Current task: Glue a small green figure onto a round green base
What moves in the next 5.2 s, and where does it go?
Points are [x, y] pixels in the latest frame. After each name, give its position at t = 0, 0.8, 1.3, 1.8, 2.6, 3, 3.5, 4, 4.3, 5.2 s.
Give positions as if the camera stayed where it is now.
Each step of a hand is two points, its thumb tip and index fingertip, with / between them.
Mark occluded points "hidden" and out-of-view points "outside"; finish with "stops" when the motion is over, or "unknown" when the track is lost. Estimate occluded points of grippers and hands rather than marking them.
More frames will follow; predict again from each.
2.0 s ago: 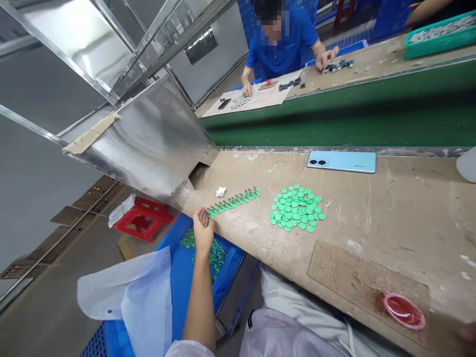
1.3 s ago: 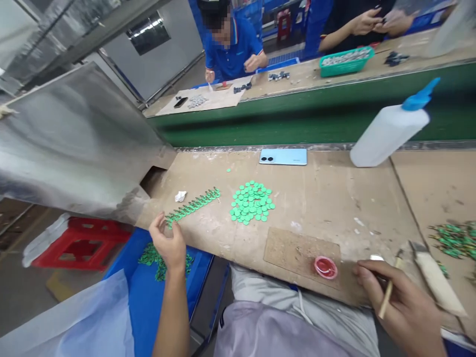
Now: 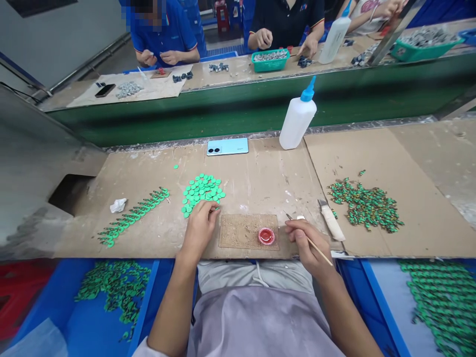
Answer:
thin wooden-handled brush: [310, 241] [301, 231] [289, 227] [285, 227] [292, 228] [290, 230] [304, 238] [312, 264] [307, 269] [310, 270]
round green base: hidden hidden [241, 240] [242, 241] [244, 246] [248, 246] [248, 248] [252, 251] [253, 250] [256, 254]
left hand: [216, 210]/[219, 207] [240, 238]/[241, 236] [244, 244]/[244, 234] [245, 245]/[246, 236] [248, 249]/[249, 240] [251, 250]/[252, 241] [250, 249]/[251, 243] [259, 257]/[258, 245] stops
right hand: [296, 231]/[285, 226] [285, 231]/[278, 235] [276, 225]/[274, 233] [271, 225]/[269, 234] [278, 228]/[274, 236] [274, 229]/[270, 235] [284, 236]/[279, 239] [287, 259]/[279, 257] [282, 265]/[273, 263] [288, 264]/[279, 256]

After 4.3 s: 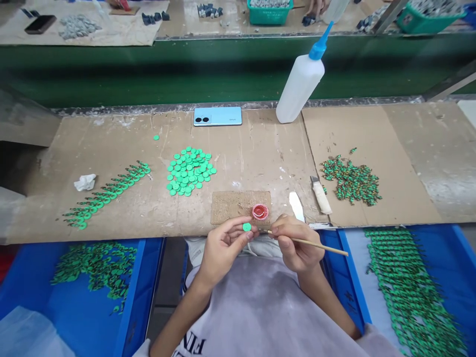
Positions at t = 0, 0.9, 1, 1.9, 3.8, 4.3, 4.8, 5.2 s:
thin wooden-handled brush: [303, 242] [306, 243] [311, 245] [312, 247] hidden [314, 266] [320, 271] [325, 276]
round green base: [247, 227] [249, 230] [251, 229] [258, 234] [261, 240] [262, 248] stops
left hand: [257, 234]/[253, 222] [254, 236]/[255, 224] [256, 235]/[256, 223] [262, 241]/[263, 228] [263, 247]/[268, 235] [262, 253]/[268, 244] stops
right hand: [279, 240]/[269, 238] [283, 239]/[275, 232] [284, 241]/[276, 234] [298, 248]/[289, 241] unknown

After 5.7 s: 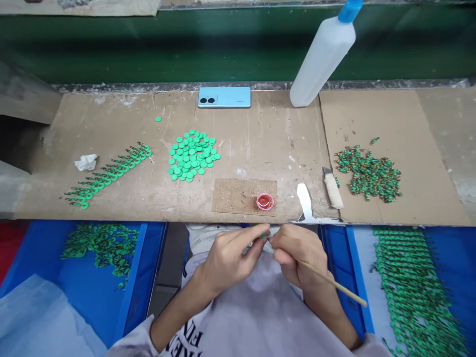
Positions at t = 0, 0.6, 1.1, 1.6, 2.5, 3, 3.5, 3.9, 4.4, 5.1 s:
thin wooden-handled brush: [318, 274] [306, 289] [334, 279] [339, 266] [329, 270] [369, 203] [352, 186] [351, 184] [354, 188] [296, 235]
round green base: [266, 234] [262, 233] [262, 232] [260, 231] [282, 230] [274, 232] [244, 231] [250, 229] [255, 230] [260, 229]
left hand: [263, 240]/[273, 230] [259, 238]/[270, 228] [264, 240]/[273, 228] [265, 236]/[267, 225] [276, 234]/[292, 227] [273, 240]/[285, 229] [247, 239]/[252, 226] [253, 238]/[258, 225] [258, 236]/[262, 225] [268, 238]/[266, 224]
right hand: [274, 257]/[267, 252] [261, 269]/[266, 257] [295, 264]/[278, 253] [298, 251]/[283, 247] [292, 258]/[283, 249] [358, 186]/[354, 185] [341, 184]/[337, 182] [341, 182]/[340, 182] [350, 186]/[345, 189] [273, 231]/[268, 231]

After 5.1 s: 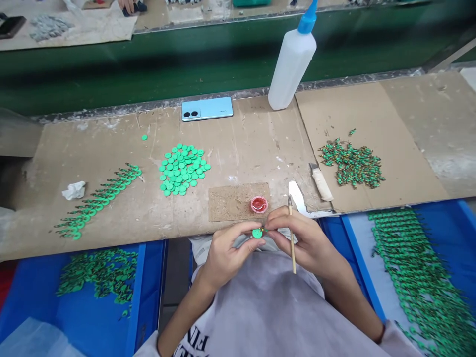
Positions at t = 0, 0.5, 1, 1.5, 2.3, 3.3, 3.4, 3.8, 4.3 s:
round green base: [257, 233] [259, 241] [261, 245] [264, 250] [264, 254] [264, 249] [264, 250] [266, 247] [264, 252]
small green and brown figure: [264, 229] [263, 237] [265, 241] [267, 244] [265, 246] [265, 238] [263, 237] [265, 235] [265, 240]
left hand: [266, 240]/[262, 227] [270, 250]/[266, 237] [271, 252]/[267, 247] [268, 250]/[267, 251] [269, 259]/[265, 256] [265, 246]/[253, 261] [264, 245]/[256, 261] [267, 245]/[259, 257] [264, 248]/[245, 267]
right hand: [270, 233]/[265, 234] [273, 237]/[264, 242] [274, 239]/[263, 246] [276, 242]/[272, 253] [271, 242]/[266, 250] [269, 237]/[268, 235] [266, 239]/[268, 234] [266, 238]/[270, 237] [266, 246]/[270, 247]

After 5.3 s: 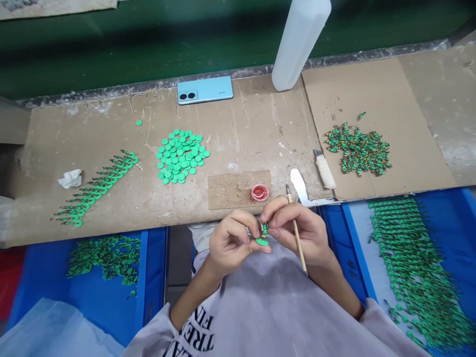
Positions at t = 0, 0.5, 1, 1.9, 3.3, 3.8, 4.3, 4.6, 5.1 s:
thin wooden-handled brush: [296, 228] [293, 227] [289, 227] [292, 226] [292, 240] [292, 238] [296, 235] [299, 236] [288, 232]
round green base: [262, 242] [261, 242] [261, 245] [261, 242] [261, 239] [261, 237] [266, 233] [270, 236] [263, 235]
left hand: [277, 251]/[247, 246] [267, 245]/[239, 247] [262, 246]/[235, 256] [269, 242]/[244, 249] [272, 244]/[250, 248] [260, 232]/[252, 248] [275, 235]/[249, 239] [281, 243]/[254, 235] [274, 238]/[248, 242]
right hand: [268, 231]/[273, 231] [267, 229]/[270, 229] [263, 231]/[265, 229] [267, 232]/[269, 229] [266, 238]/[262, 241] [266, 233]/[265, 239] [271, 231]/[270, 235] [272, 236]/[272, 236] [266, 235]/[264, 234]

